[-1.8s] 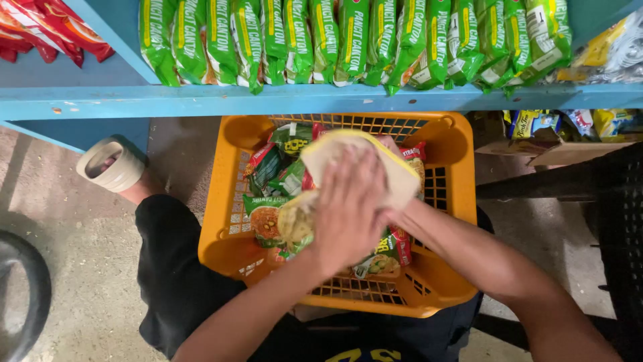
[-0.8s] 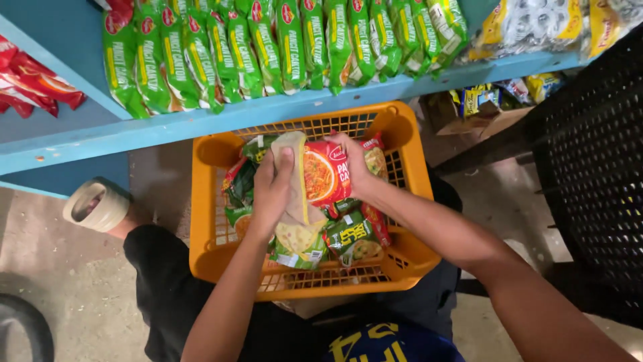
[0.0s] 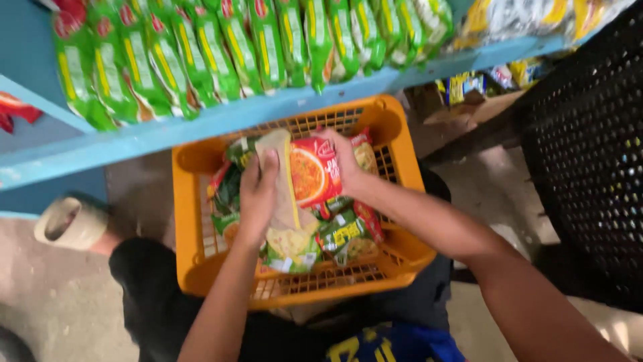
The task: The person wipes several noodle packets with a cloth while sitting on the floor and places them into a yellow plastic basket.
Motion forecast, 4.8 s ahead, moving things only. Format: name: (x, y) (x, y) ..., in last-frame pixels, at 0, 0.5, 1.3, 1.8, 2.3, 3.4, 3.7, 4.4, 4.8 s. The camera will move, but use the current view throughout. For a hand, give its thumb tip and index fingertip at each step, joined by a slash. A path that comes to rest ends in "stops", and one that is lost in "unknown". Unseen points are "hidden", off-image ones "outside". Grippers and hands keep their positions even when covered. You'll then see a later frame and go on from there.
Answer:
beige cloth with yellow trim: (281, 191) (282, 193) (299, 183) (276, 202) (282, 171) (300, 191) (294, 171) (278, 178) (298, 195)
red and orange noodle packet: (311, 172) (315, 176) (308, 182) (304, 185) hidden (304, 145) (316, 148) (306, 150) (290, 153)
left hand: (274, 152)/(272, 154) (290, 162)/(282, 154) (348, 201)/(336, 164) (260, 154)/(264, 162) (314, 186)/(285, 145) (349, 215)/(332, 170) (330, 188)/(304, 153) (318, 181)/(288, 157) (340, 210)/(323, 172)
right hand: (314, 138)/(310, 149) (315, 143)/(313, 153) (316, 142)/(302, 146) (311, 152)/(303, 163) (306, 131)/(306, 141) (326, 126)/(325, 136) (313, 167)/(316, 145) (323, 132)/(314, 138) (313, 145)/(301, 151)

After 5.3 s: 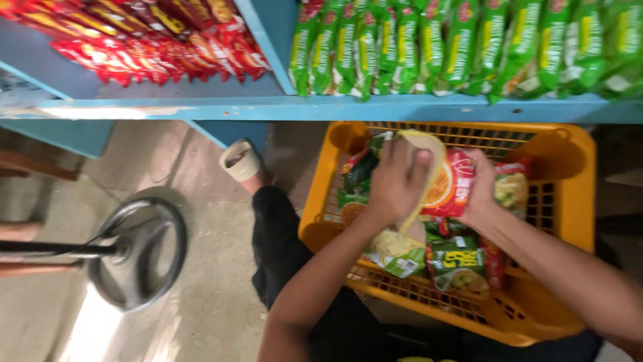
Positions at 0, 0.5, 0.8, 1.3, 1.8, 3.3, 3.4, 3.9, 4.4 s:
beige cloth with yellow trim: (414, 191) (403, 201) (410, 183) (430, 177) (421, 167) (402, 169) (386, 164) (372, 160) (333, 155)
red and orange noodle packet: (445, 184) (438, 189) (445, 187) (443, 190) (442, 194) (441, 171) (429, 168) (421, 156) (377, 143)
left hand: (427, 157)/(412, 141) (405, 139)/(416, 151) (415, 142)/(408, 136) (498, 218)/(492, 171) (443, 156)/(423, 137) (407, 131)/(414, 153) (388, 128)/(397, 152) (381, 123)/(379, 140) (347, 137)/(335, 140)
right hand: (463, 151)/(452, 162) (454, 155)/(441, 160) (466, 149)/(455, 158) (464, 149)/(453, 157) (456, 162)/(443, 169) (471, 131)/(446, 142) (478, 124)/(449, 134) (440, 165)/(436, 147) (469, 121)/(433, 119)

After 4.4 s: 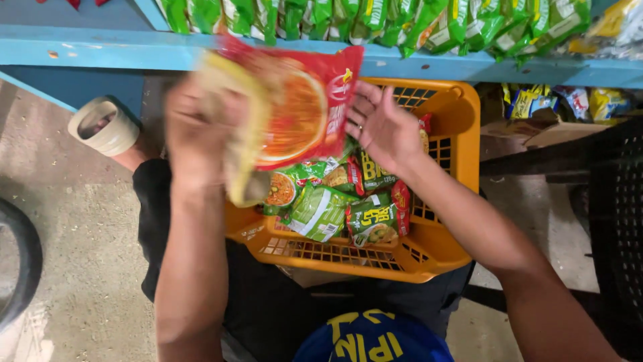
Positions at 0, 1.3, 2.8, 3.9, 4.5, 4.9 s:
beige cloth with yellow trim: (239, 121) (320, 126) (323, 150) (361, 154) (272, 134) (279, 181)
red and orange noodle packet: (293, 106) (327, 98) (387, 110) (366, 106) (311, 168) (347, 143)
left hand: (256, 98)/(240, 101) (365, 160)/(358, 130) (349, 181)/(344, 158) (398, 208)/(401, 164) (282, 94)/(263, 98) (281, 185)/(272, 154)
right hand: (387, 83)/(351, 80) (370, 98)/(334, 107) (400, 150)/(384, 81) (391, 133)/(350, 120) (347, 176)/(298, 140) (377, 148)/(347, 109)

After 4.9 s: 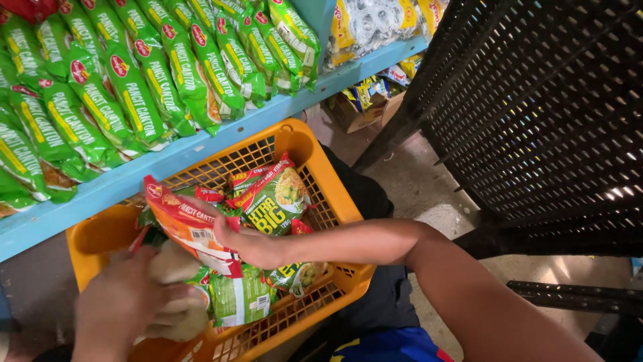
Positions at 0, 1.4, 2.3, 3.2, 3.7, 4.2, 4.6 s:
beige cloth with yellow trim: (176, 287) (211, 215) (199, 227) (186, 203) (172, 229) (162, 242) (120, 244)
red and orange noodle packet: (194, 226) (184, 215) (202, 210) (204, 219) (230, 216) (230, 215) (213, 202)
left hand: (178, 290)/(156, 266) (252, 241)/(205, 204) (206, 247)/(165, 204) (256, 252)/(226, 199) (224, 260)/(199, 209) (206, 253)/(185, 214) (55, 230)/(65, 252)
right hand: (217, 218)/(183, 196) (213, 193)/(180, 234) (222, 216)/(194, 233) (243, 179)/(222, 199) (247, 184)/(229, 202) (246, 194)/(231, 208) (240, 163)/(226, 178)

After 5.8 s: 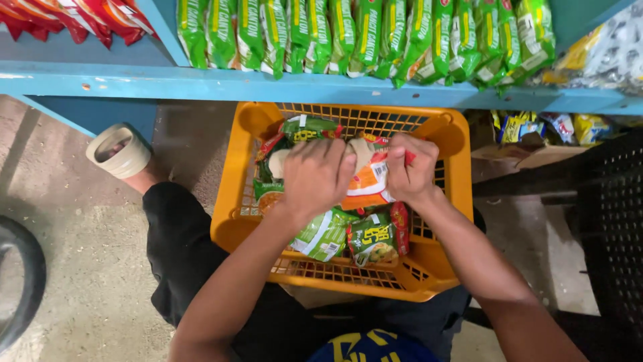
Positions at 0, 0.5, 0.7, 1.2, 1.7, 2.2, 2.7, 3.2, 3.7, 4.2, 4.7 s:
beige cloth with yellow trim: (327, 158) (324, 160) (322, 157) (331, 165) (345, 154) (337, 145) (322, 160) (335, 141) (328, 142) (326, 159) (326, 136)
red and orange noodle packet: (364, 179) (368, 180) (372, 174) (357, 191) (384, 171) (388, 151) (324, 183) (353, 176) (349, 164) (357, 172) (359, 128)
left hand: (354, 156)/(341, 156) (349, 155)/(344, 157) (341, 151)/(337, 155) (351, 156)/(347, 168) (338, 143)/(350, 157) (347, 145)/(352, 147) (337, 167)/(334, 166) (337, 146)/(336, 152) (328, 140)/(334, 140) (334, 165)/(333, 155) (336, 144)/(345, 152)
right hand: (401, 148)/(388, 163) (412, 150)/(395, 169) (424, 140)/(402, 166) (380, 166)/(377, 184) (443, 126)/(414, 152) (464, 111)/(429, 133) (427, 126)/(399, 128) (358, 154)/(369, 167) (363, 146)/(370, 165) (369, 143)/(373, 160) (392, 116)/(369, 120)

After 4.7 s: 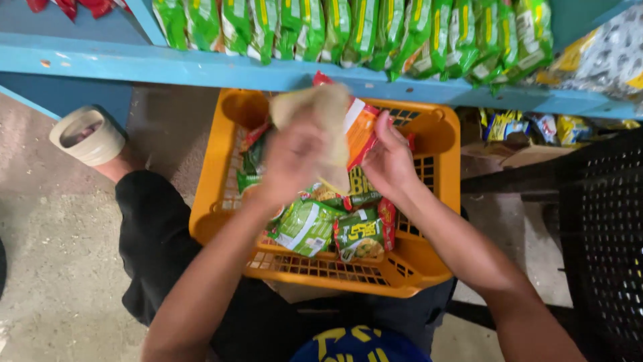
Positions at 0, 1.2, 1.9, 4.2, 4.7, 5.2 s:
beige cloth with yellow trim: (316, 129) (297, 168) (276, 185) (289, 190) (289, 190) (297, 181)
red and orange noodle packet: (350, 123) (389, 127) (416, 161) hidden hidden hidden
left hand: (327, 138)/(336, 146) (310, 178)/(314, 155) (374, 198)/(371, 177) (222, 89)/(208, 85) (294, 152)/(279, 149) (280, 171)/(287, 156)
right hand: (385, 111)/(361, 115) (423, 101)/(420, 103) (460, 101)/(421, 111) unknown

